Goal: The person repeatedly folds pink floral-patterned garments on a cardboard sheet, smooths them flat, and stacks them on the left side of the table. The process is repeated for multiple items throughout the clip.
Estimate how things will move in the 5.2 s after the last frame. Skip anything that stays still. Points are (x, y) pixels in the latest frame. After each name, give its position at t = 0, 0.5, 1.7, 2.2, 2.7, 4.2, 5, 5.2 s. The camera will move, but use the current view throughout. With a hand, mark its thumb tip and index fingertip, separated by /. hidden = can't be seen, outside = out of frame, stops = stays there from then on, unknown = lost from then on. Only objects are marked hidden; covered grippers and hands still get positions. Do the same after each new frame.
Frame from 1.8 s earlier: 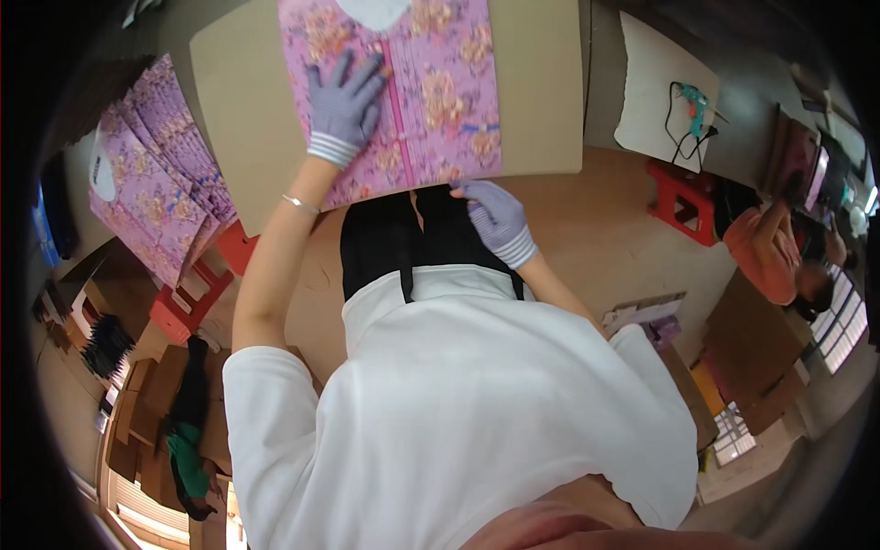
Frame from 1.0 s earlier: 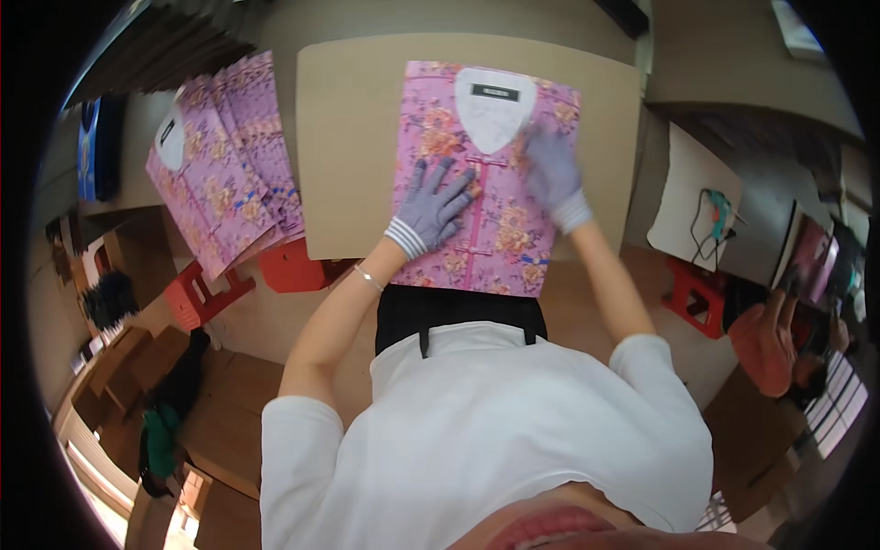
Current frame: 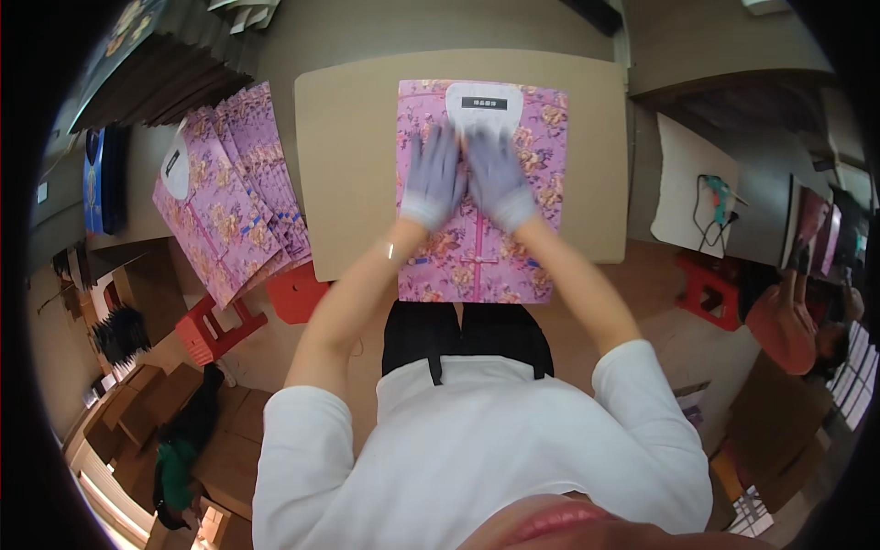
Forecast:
pink floral paper garment with cardboard backing: (480, 192) (474, 193) (216, 206) stops
pink floral paper garment with cardboard backing: (364, 168) (364, 168) (471, 167) (472, 181) (470, 199) (474, 155) (490, 192) (491, 189)
left hand: (461, 170)/(455, 135) (413, 266)/(412, 265) (388, 210)/(374, 176) (286, 181)/(277, 172) (302, 219)/(292, 211) (355, 133)/(336, 100) (475, 173)/(458, 130) (459, 212)/(431, 169)
right hand: (472, 173)/(469, 142) (557, 250)/(563, 237) (619, 195)/(638, 176) (665, 209)/(672, 186) (648, 222)/(645, 188) (588, 148)/(589, 116) (487, 197)/(493, 184) (484, 196)/(496, 183)

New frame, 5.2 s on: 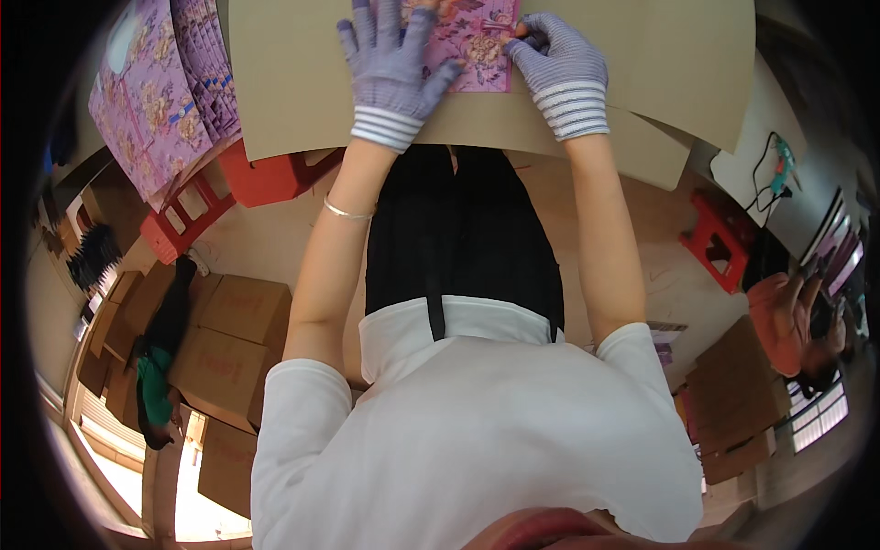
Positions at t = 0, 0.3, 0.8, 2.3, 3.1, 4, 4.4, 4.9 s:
pink floral paper garment with cardboard backing: (523, 27) (516, 32) (513, 37) outside outside outside outside outside
left hand: (461, 63)/outside (468, 77)/(418, 4) (462, 78)/(416, 5) (401, 141)/(467, 110) outside (315, 26)/outside (489, 38)/outside outside
right hand: (504, 48)/(523, 35) (513, 45)/(526, 38) (513, 42)/(528, 37) (515, 89)/(533, 60) outside (555, 43)/(546, 24) (487, 42)/(516, 27) (497, 78)/(529, 47)

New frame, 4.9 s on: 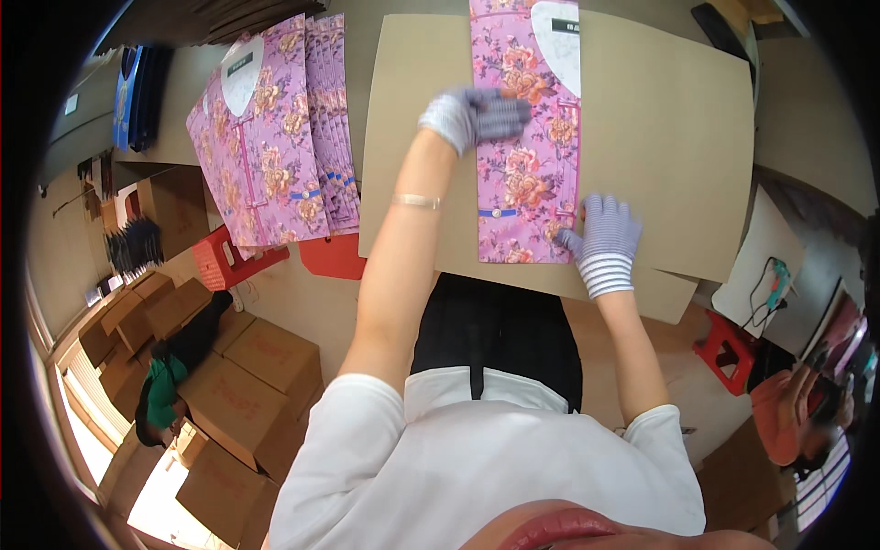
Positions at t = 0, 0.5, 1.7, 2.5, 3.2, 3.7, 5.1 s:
pink floral paper garment with cardboard backing: (577, 135) (579, 146) (589, 240) (593, 163) (598, 149) (597, 152) (608, 156)
left hand: (486, 95)/(511, 95) (465, 6)/(488, 8) (539, 179)/(540, 134) (540, 190)/(545, 153) (546, 180)/(564, 151) (546, 182)/(560, 152) (548, 183)/(576, 156)
right hand: (561, 235)/(587, 212) (560, 232)/(585, 209) (782, 204)/(770, 187) (606, 141)/(638, 115) (593, 139)/(624, 116) (593, 136)/(624, 115) (585, 172)/(609, 138)

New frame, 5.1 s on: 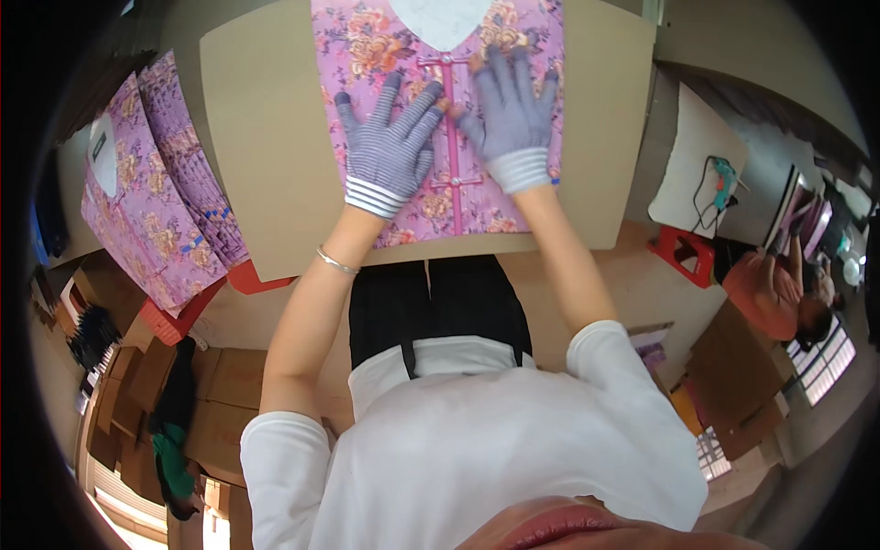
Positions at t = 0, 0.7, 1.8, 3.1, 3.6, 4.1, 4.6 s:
pink floral paper garment with cardboard backing: (447, 110) (436, 126) (451, 153) (136, 229) stops
pink floral paper garment with cardboard backing: (282, 137) (282, 137) (282, 137) (445, 137) (457, 201) (443, 193) (447, 166)
left hand: (421, 143)/(445, 104) (408, 150)/(435, 108) (358, 215)/(335, 191) (275, 188)/(244, 159) (258, 227)/(230, 192) (378, 187)/(346, 136) (429, 173)/(405, 122)
right hand: (461, 117)/(481, 72) (475, 73)/(473, 23) (558, 2)/outside (687, 213)/(702, 203) (660, 201)/(678, 173) (516, 170)/(535, 124) (515, 154)/(545, 108)

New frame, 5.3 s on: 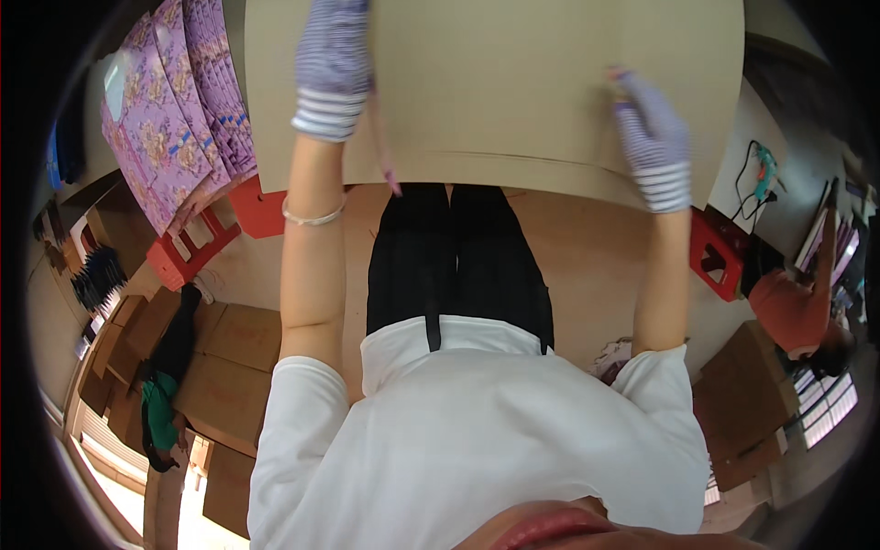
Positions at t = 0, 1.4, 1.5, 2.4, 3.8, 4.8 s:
pink floral paper garment with cardboard backing: (502, 76) (510, 92) (507, 90) (502, 24) (502, 42) (499, 57)
left hand: outside (465, 138)/(449, 68) (462, 138)/(449, 69) outside (457, 52)/(467, 16) (464, 55)/(491, 11)
right hand: (633, 97)/(631, 70) (496, 119)/(517, 93) (496, 130)/(519, 96) (494, 161)/(518, 114) (536, 29)/outside (525, 29)/outside

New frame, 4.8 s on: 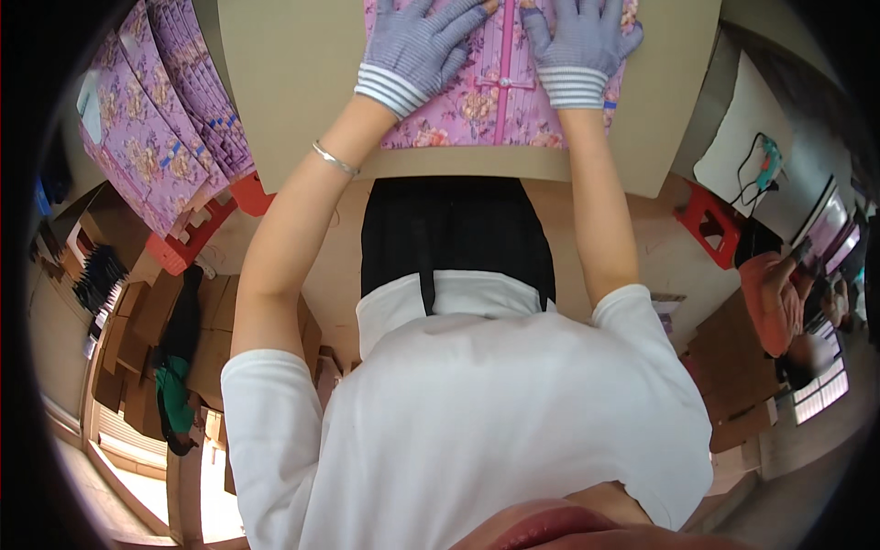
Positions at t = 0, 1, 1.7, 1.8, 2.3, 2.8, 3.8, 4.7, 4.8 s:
pink floral paper garment with cardboard backing: (502, 48) (509, 19) (534, 27) (534, 38) (530, 65) (534, 58) (125, 149) (115, 196) (115, 196)
pink floral paper garment with cardboard backing: (296, 82) (296, 82) (296, 82) (296, 82) (296, 82) (296, 82) (477, 26) (487, 45) (497, 74)
left hand: (465, 48)/(494, 2) (457, 61)/(492, 29) (448, 60)/(486, 27) (445, 57)/(485, 28) (444, 130)/(475, 104) (425, 111)/(436, 73) (181, 172)/(159, 161) (203, 116)/(186, 99) (292, 121)/(267, 71)
right hand: (531, 18)/outside (529, 100)/(532, 59) (545, 79)/(542, 45) (532, 151)/(529, 116) (512, 139)/(502, 92) unknown

